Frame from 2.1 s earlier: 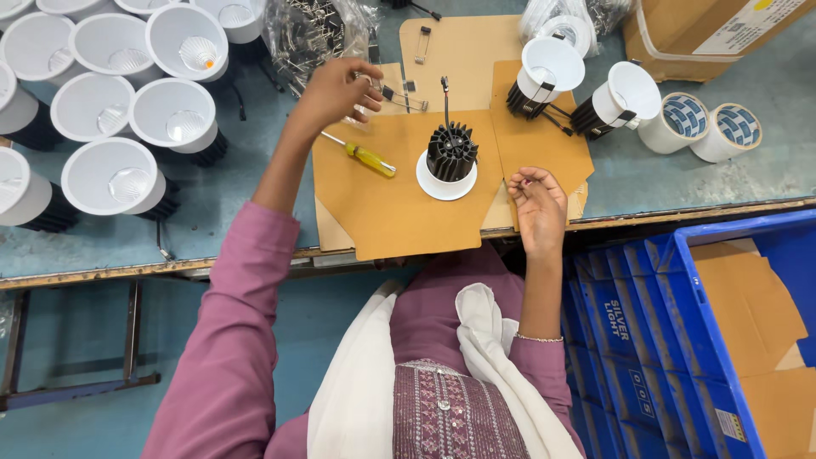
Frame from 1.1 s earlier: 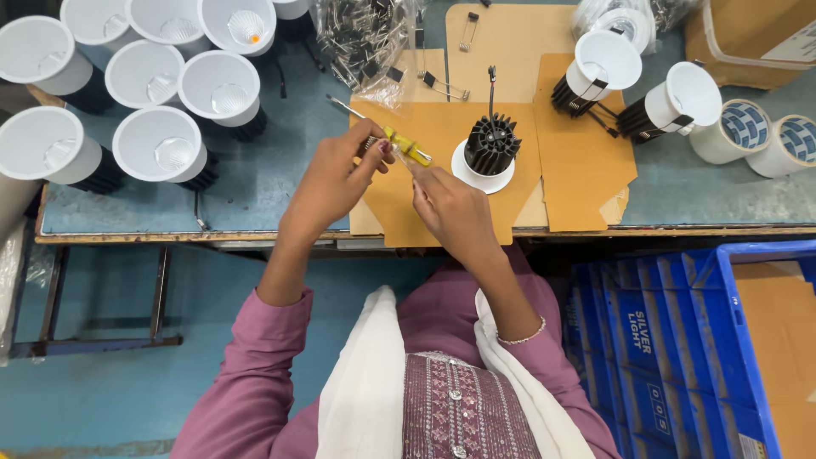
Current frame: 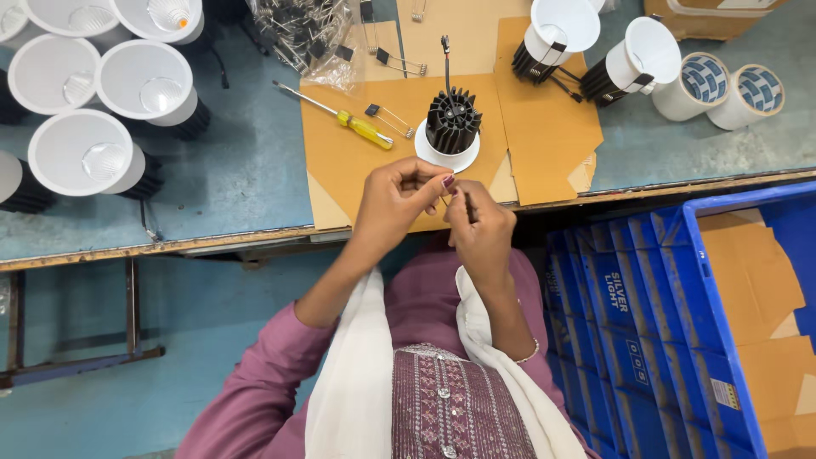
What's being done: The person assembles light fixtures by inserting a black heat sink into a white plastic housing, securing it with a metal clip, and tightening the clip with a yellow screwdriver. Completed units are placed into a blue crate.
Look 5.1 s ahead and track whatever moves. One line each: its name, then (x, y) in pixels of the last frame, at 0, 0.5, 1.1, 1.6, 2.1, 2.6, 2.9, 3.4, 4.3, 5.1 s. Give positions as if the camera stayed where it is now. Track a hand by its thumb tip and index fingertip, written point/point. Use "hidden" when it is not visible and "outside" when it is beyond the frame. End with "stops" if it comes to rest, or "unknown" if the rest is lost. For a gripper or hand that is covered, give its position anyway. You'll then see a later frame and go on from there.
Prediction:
white light fixture with black heat sink: (450, 129) (450, 129) (469, 141) (458, 144) (468, 140) (463, 152) stops
metal spring clip with black tip: (447, 198) (441, 195) (494, 184) (497, 188) (483, 182) (461, 174) (457, 177) (456, 173) (460, 172) (486, 158)
left hand: (446, 179)/(450, 176) (448, 166)/(449, 169) (470, 161)/(466, 97) (446, 143)/(489, 134) (460, 164)/(454, 96) (449, 159)/(461, 136) (447, 141)/(458, 136) (443, 132)/(455, 133) (452, 152)/(457, 139) (459, 156)/(462, 140)
right hand: (458, 190)/(451, 186) (447, 206)/(439, 202) (504, 194)/(483, 200) (511, 195)/(490, 202) (497, 187)/(477, 195) (470, 181)/(452, 192) (465, 183)/(444, 196) (462, 180)/(442, 192) (462, 180)/(449, 196) (483, 172)/(484, 122)

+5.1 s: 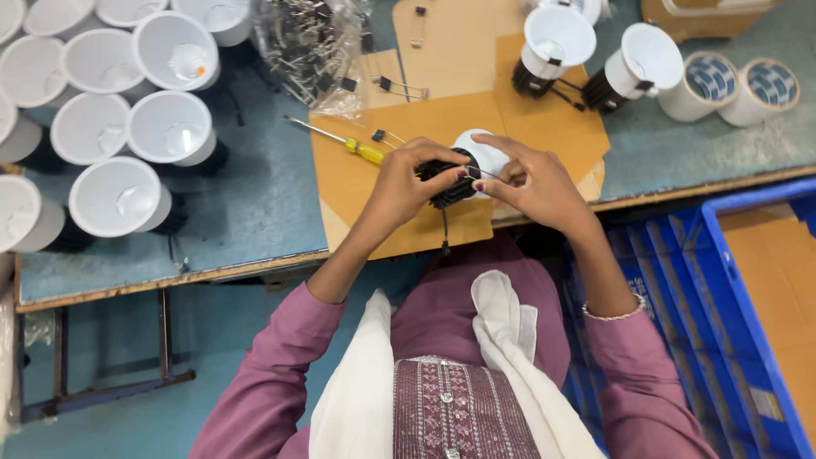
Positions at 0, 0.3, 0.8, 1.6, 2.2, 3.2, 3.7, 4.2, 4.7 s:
white light fixture with black heat sink: (464, 172) (465, 177) (460, 181) (476, 180) (475, 183) (445, 183) (441, 182) (432, 192) (435, 204)
yellow screwdriver: (352, 145) (352, 145) (352, 145) (352, 145) (352, 145) (358, 155) (340, 127) (387, 131) (422, 161)
metal spring clip with black tip: (486, 176) (486, 176) (484, 171) (495, 172) (500, 196) (464, 204) (460, 200) (440, 218) (442, 219)
left hand: (459, 176)/(461, 160) (464, 178)/(467, 163) (461, 183)/(468, 170) (472, 177)/(472, 134) (485, 189)/(489, 137) (361, 165)/(365, 146) (345, 117)/(353, 114) (393, 103)/(405, 139) (410, 112)/(417, 171)
right hand: (483, 190)/(481, 142) (479, 189)/(468, 149) (483, 185)/(476, 166) (493, 183)/(488, 154) (501, 202)/(504, 201) (452, 211)/(461, 212) (447, 210)/(456, 210) (432, 217)/(445, 220) (434, 221)/(447, 225)

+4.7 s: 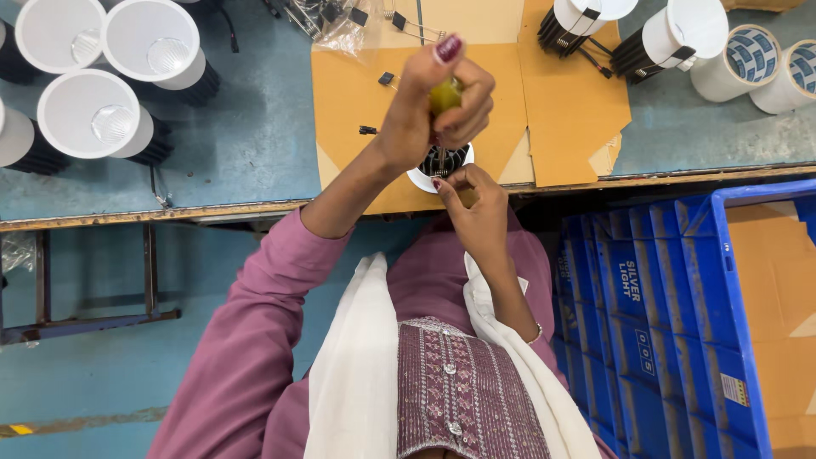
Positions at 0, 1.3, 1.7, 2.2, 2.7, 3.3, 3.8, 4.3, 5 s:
white light fixture with black heat sink: (440, 162) (438, 173) (433, 161) (430, 149) (437, 156) (475, 140) (603, 99) (601, 80) (659, 99)
white light fixture with black heat sink: (584, 15) (584, 15) (584, 15) (584, 15) (584, 15) (584, 15) (584, 15) (584, 15) outside
white light fixture with black heat sink: (676, 37) (676, 37) (676, 37) (676, 37) (676, 37) (676, 37) (676, 37) (676, 37) (761, 58)
yellow screwdriver: (444, 102) (505, 203) (500, 187) (502, 171) (503, 155) (457, 191) (386, 190) (372, 127) (368, 114)
metal spring clip with black tip: (446, 180) hidden hidden hidden hidden hidden hidden (611, 101) hidden
left hand: (435, 40)/(431, 119) (545, 209)/(491, 206) (540, 199)/(491, 196) (548, 136)/(501, 168) (545, 120)/(497, 157) (505, 220)/(481, 202) (439, 211)/(409, 188) (441, 142)/(429, 113) (561, 43)/(565, 9)
right hand: (437, 181)/(450, 187) (464, 220)/(462, 208) (453, 215)/(464, 195) (463, 194)/(458, 194) (464, 193)/(463, 182) (451, 189)/(478, 157) (629, 112)/(586, 88) (650, 92)/(697, 79) (661, 99)/(679, 81)

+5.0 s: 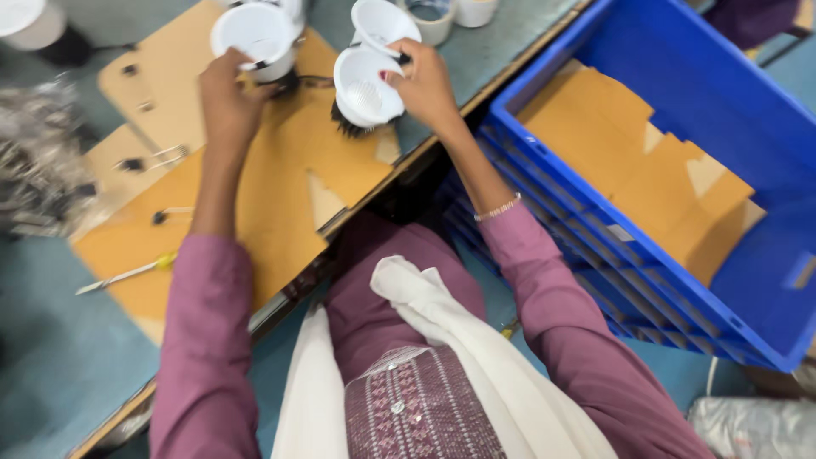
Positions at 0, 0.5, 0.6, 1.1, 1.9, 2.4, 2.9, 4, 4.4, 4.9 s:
white light fixture with black heat sink: (365, 92) (615, 53) (592, 81) (553, 100) (565, 93) (565, 93) (565, 93) (565, 93) hidden hidden
white light fixture with black heat sink: (258, 45) (271, 35) (276, 32) (285, 29) (288, 31) outside (670, 7) (622, 72) (526, 98) (526, 98)
white light fixture with black heat sink: (385, 28) (671, 10) (634, 48) (565, 89) (567, 95) (516, 123) stops
left hand: (277, 88)/(251, 65) (274, 91)/(252, 73) (277, 89)/(255, 72) (281, 88)/(262, 71) (289, 82)/(272, 63) (368, 61)/(353, 36) (575, 85)/(616, 6) (216, 291)/(220, 285) (189, 313)/(189, 298) (176, 301)/(178, 284)
right hand: (384, 77)/(385, 54) (630, 63)/(647, 48) (598, 87)/(617, 71) (543, 121)/(551, 109) (564, 104)/(560, 107) (571, 47)/(564, 32) (679, 9)/(676, 15) (618, 78)/(597, 97) (562, 131)/(566, 136) (138, 66)/(90, 6)

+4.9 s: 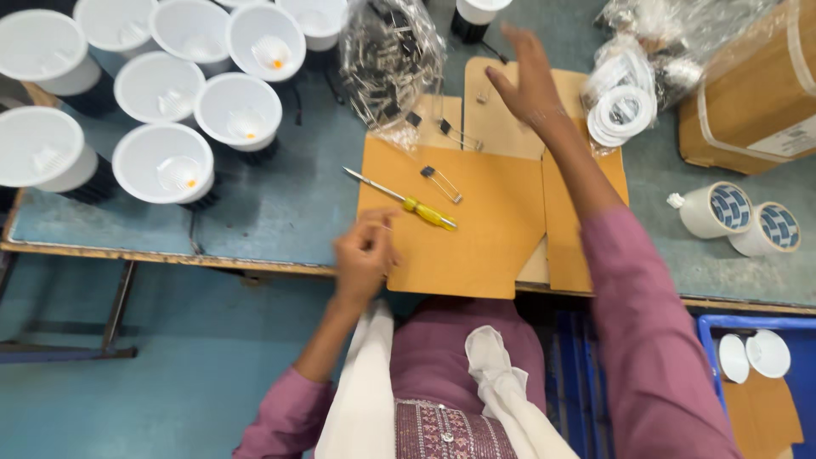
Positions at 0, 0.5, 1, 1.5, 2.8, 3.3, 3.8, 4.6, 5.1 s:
white light fixture with black heat sink: (477, 14) (483, 19) (375, 199) (398, 237) (436, 198) (436, 198) (436, 198) (436, 198) (427, 202)
yellow screwdriver: (412, 205) (412, 205) (412, 205) (424, 212) (521, 186) stops
metal spring clip with black tip: (441, 184) (441, 184) (441, 184) (441, 184) (472, 252) (464, 259) (509, 259) (466, 258) (479, 247)
left hand: (385, 226)/(396, 216) (404, 222)/(400, 196) (394, 230)/(345, 183) (393, 269)/(383, 216) (463, 257)/(463, 252) (459, 248)/(461, 245) (452, 232)/(448, 238) (473, 254)/(476, 240) (438, 209)/(452, 181)
right hand: (487, 71)/(506, 25) (496, 26)/(505, 30) (435, 214)/(435, 194) (429, 223)/(432, 209) (469, 255)/(479, 235) (481, 264)/(470, 255) (512, 249)/(500, 258) (467, 271)/(459, 253) (482, 261)/(466, 259)

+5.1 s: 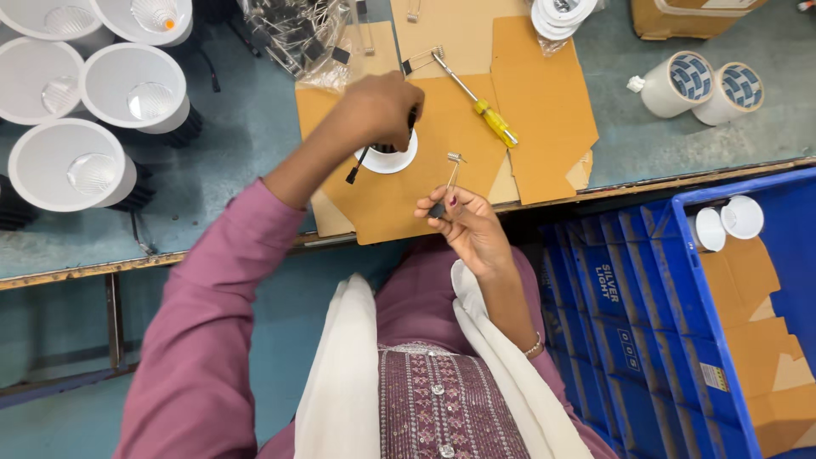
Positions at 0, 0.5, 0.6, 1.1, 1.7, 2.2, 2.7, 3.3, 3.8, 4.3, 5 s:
white light fixture with black heat sink: (389, 143) (412, 141) (416, 141) (417, 143) (418, 148) (421, 146) (420, 147) (420, 146) (420, 147) (425, 149) (392, 143)
metal spring clip with black tip: (447, 184) (419, 174) (415, 174) (413, 175) (414, 179) (421, 173) (433, 157) (429, 153) (429, 152) (432, 150) (409, 151)
left hand: (402, 149)/(414, 116) (403, 162)/(404, 132) (398, 158)/(406, 132) (401, 143)/(410, 135) (408, 154)/(411, 138) (411, 155)/(414, 141) (418, 155)/(423, 134) (424, 145)/(432, 129) (423, 145)/(433, 135) (422, 147)/(436, 137) (401, 136)/(410, 135)
right hand: (452, 199)/(436, 199) (425, 184)/(408, 190) (419, 185)/(404, 189) (418, 184)/(403, 191) (416, 187)/(406, 192) (425, 187)/(417, 191) (437, 166)/(429, 122) (445, 153)/(432, 128) (444, 152)/(435, 130) (450, 155)/(440, 135) (526, 244)/(535, 253)

